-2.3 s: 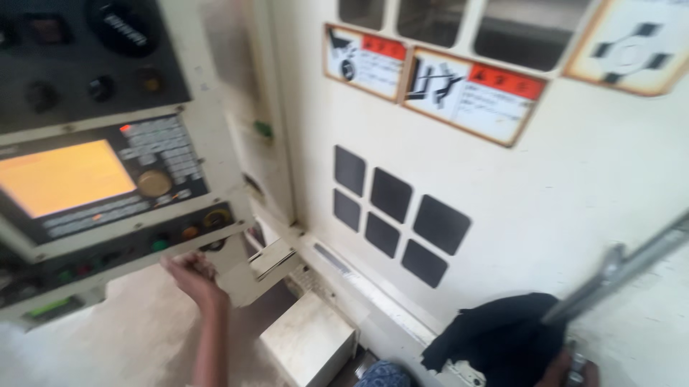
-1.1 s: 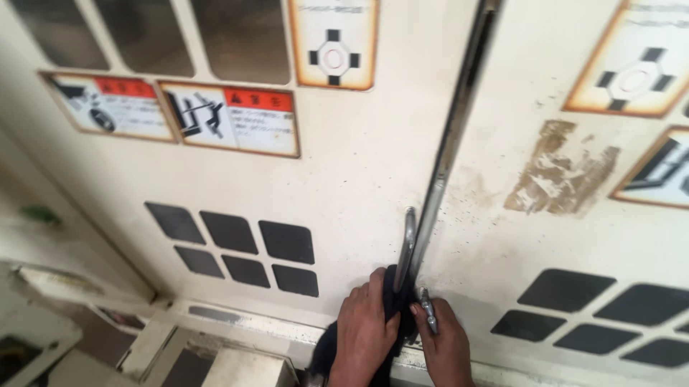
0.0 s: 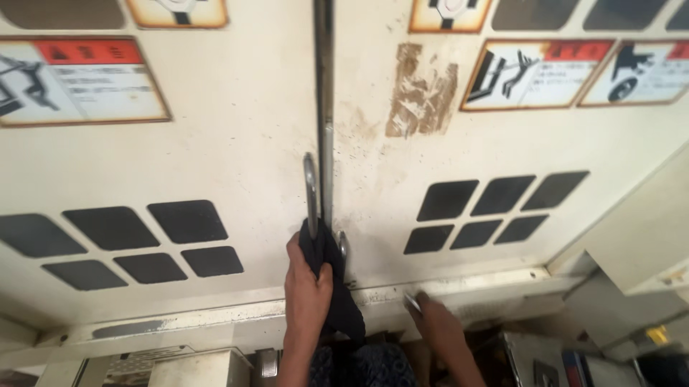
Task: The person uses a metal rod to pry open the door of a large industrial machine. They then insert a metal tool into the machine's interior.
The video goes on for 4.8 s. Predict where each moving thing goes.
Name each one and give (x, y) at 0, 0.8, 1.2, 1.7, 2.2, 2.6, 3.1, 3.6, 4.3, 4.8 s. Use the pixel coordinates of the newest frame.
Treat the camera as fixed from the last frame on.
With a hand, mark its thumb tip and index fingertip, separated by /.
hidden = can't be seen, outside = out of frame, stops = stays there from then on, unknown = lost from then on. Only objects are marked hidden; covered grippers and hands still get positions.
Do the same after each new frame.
black cloth rag: (334, 279) (324, 261) (334, 287) (327, 281) (327, 291) (329, 292) (329, 299) (327, 307) (321, 305) (302, 308)
shiny steel rod: (413, 305) (382, 270) (345, 260) (338, 264) (335, 264) (336, 263) (336, 263) (335, 264) (334, 267) (333, 257)
shiny steel rod: (417, 309) (387, 271) (349, 261) (342, 265) (340, 266) (341, 265) (341, 265) (340, 266) (339, 269) (338, 259)
left hand: (325, 264)/(301, 230) (352, 271)/(299, 256) (329, 275)/(325, 263) (333, 277)/(311, 272) (331, 283)/(308, 273) (331, 281)/(305, 270) (330, 283)/(306, 273) (331, 284)/(304, 272) (329, 291)/(303, 277) outside
right hand: (407, 302)/(419, 302) (365, 266)/(363, 261) (315, 207)/(308, 211) (307, 214)/(312, 230) (303, 220)/(309, 232) (303, 219)/(309, 235) (303, 221)/(309, 235) (302, 222)/(308, 235) (307, 219)/(309, 232) (308, 213)/(307, 225)

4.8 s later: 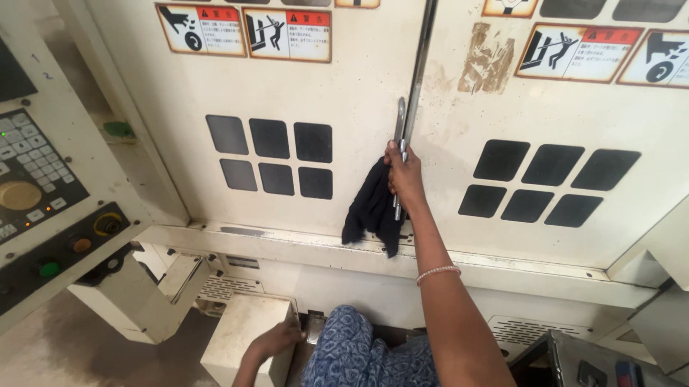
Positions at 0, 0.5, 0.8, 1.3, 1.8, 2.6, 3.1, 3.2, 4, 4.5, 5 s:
black cloth rag: (374, 206) (374, 206) (374, 206) (393, 196) (376, 203) stops
shiny steel rod: (401, 181) (397, 182) (400, 185) (432, 185) (446, 226) (470, 265) (467, 283) (470, 283) (555, 354) outside outside
shiny steel rod: (404, 183) (400, 184) (403, 187) (435, 187) (449, 232) (472, 268) (466, 292) (467, 292) (533, 354) (521, 351) (497, 306)
left hand: (307, 332)/(300, 322) (242, 249)/(222, 226) (301, 237)/(280, 213) (394, 180)/(386, 167) (406, 223)/(438, 217) (416, 229)/(425, 230) (481, 266)/(463, 238) (481, 264)/(468, 236) (532, 337)/(545, 346) (514, 325)/(525, 331) (489, 279)/(501, 285)
right hand: (391, 142)/(387, 156) (389, 142)/(385, 156) (389, 145)/(387, 161) (425, 150)/(415, 162) (434, 221)/(428, 234) (478, 273)/(483, 272) (452, 274)/(452, 269) (452, 269)/(453, 263) (558, 361)/(565, 364) outside outside

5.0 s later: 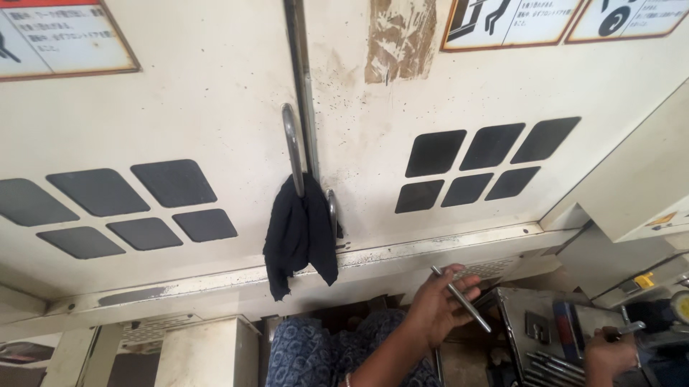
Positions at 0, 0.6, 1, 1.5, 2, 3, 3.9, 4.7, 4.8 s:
shiny steel rod: (624, 330) (620, 328) (630, 331) (634, 330) (613, 315) (315, 162) (369, 266) (426, 328) (425, 331)
shiny steel rod: (461, 300) (463, 331) (464, 326) (464, 330) (462, 332) (309, 163) (358, 266) (603, 311) (616, 323)
left hand: (448, 272)/(460, 272) (452, 306)/(460, 303) (458, 305)/(462, 302) (458, 309)/(463, 308) (455, 305)/(467, 309) (211, 322)/(231, 280) (342, 279)/(366, 266) (418, 309)/(425, 306) (420, 312)/(425, 308)
right hand: (600, 321)/(609, 327) (603, 324)/(610, 327) (609, 328)/(613, 330) (614, 324)/(619, 328) (593, 312)/(594, 316) (288, 168)/(281, 165) (371, 281)/(377, 268) (584, 306)/(588, 315) (601, 313)/(604, 321)

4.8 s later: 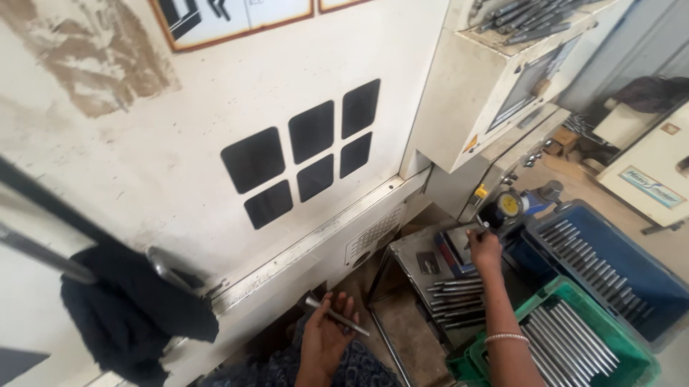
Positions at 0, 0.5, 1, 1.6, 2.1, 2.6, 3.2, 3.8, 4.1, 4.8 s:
shiny steel rod: (337, 317) (382, 289) (398, 292) (394, 299) (391, 299) (370, 316) (294, 347) (255, 384) outside (361, 272)
shiny steel rod: (478, 235) (483, 240) (491, 237) (492, 232) (492, 235) (429, 263) (357, 291) (269, 325) (251, 378) (366, 266)
dark metal snap gauge: (427, 262) (427, 262) (427, 262) (427, 262) (427, 262) hidden hidden hidden hidden outside
left hand: (326, 302)/(331, 295) (381, 275)/(385, 267) (401, 277)/(406, 271) (398, 284)/(403, 277) (394, 285)/(399, 278) (370, 299)/(373, 289) (287, 325)/(302, 322) (236, 359)/(265, 357) outside/(235, 363) outside
right hand: (467, 232)/(471, 237) (469, 242)/(474, 241) (477, 239)/(481, 240) (478, 236)/(483, 236) (476, 238)/(482, 237) (437, 268)/(442, 267) (366, 268)/(372, 272) (268, 331)/(274, 340) outside/(246, 379) (329, 285)/(340, 297)

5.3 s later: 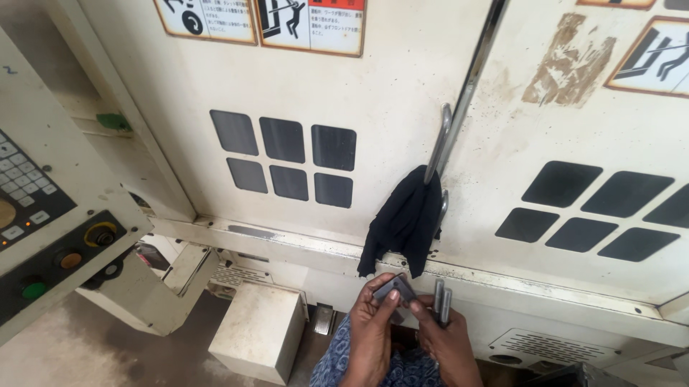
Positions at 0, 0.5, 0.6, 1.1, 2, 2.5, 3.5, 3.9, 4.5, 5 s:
shiny steel rod: (438, 301) (433, 291) (436, 291) (436, 281) (431, 297) (431, 291) (447, 309) (496, 296) (450, 288) (493, 298)
shiny steel rod: (446, 306) (440, 293) (443, 293) (447, 283) (451, 292) (458, 292) (471, 319) (505, 302) (471, 281) (461, 317)
dark metal snap gauge: (393, 292) (404, 306) (403, 306) (422, 313) (418, 310) (420, 303) (437, 306) (425, 298) (433, 296) (442, 309)
flat steel snap gauge with round notch: hidden hidden hidden hidden (407, 334) (407, 328) (418, 329) (407, 325) (416, 323) (419, 329)
left hand: (394, 290)/(392, 274) (398, 300)/(397, 288) (397, 301)/(395, 289) (413, 300)/(419, 311) (414, 287)/(433, 302) (415, 279)/(429, 295) (436, 282)/(438, 300) (424, 276)/(426, 298) (430, 275)/(435, 290) (443, 286)/(442, 306)
right hand: (419, 302)/(414, 307) (425, 297)/(422, 312) (426, 298)/(420, 306) (433, 289)/(439, 310) (447, 303)/(439, 299) (449, 300)/(438, 299) (447, 323)/(443, 319) (494, 289)/(484, 310) (459, 294)/(455, 295) (469, 313)/(474, 311)

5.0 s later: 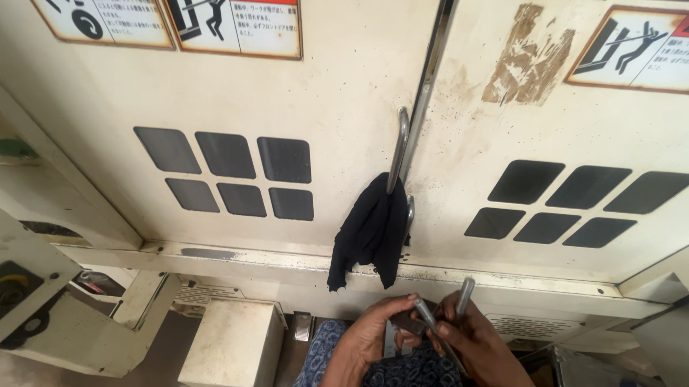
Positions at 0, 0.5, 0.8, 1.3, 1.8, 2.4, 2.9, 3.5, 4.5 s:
shiny steel rod: (463, 301) (461, 312) (463, 323) (537, 324) (465, 323) (465, 304) (461, 305) (454, 298) (446, 317)
shiny steel rod: (433, 325) (439, 322) (438, 323) (543, 330) (450, 319) (450, 304) (446, 306) (424, 303) (417, 313)
dark metal snap gauge: (412, 320) (429, 327) (430, 325) (389, 310) (404, 292) (402, 348) (385, 357) (390, 354) hidden
flat steel snap gauge with round notch: (391, 344) (402, 344) (405, 344) (387, 335) (415, 332) (427, 328) (403, 315) (415, 314) (419, 322)
left hand: (412, 295)/(413, 315) (429, 297)/(431, 317) (429, 298)/(433, 313) (382, 283)/(392, 303) (385, 292)/(402, 298) (395, 310)/(415, 332) (397, 302)/(406, 321) (407, 298)/(411, 324) (408, 308)/(418, 320)
right hand: (440, 320)/(446, 316) (444, 332)/(436, 316) (440, 335)/(439, 330) (503, 328)/(506, 334) (433, 320)/(434, 333) (438, 314)/(440, 325) (450, 307)/(441, 302) (445, 317)/(442, 308) (428, 336)/(424, 316)

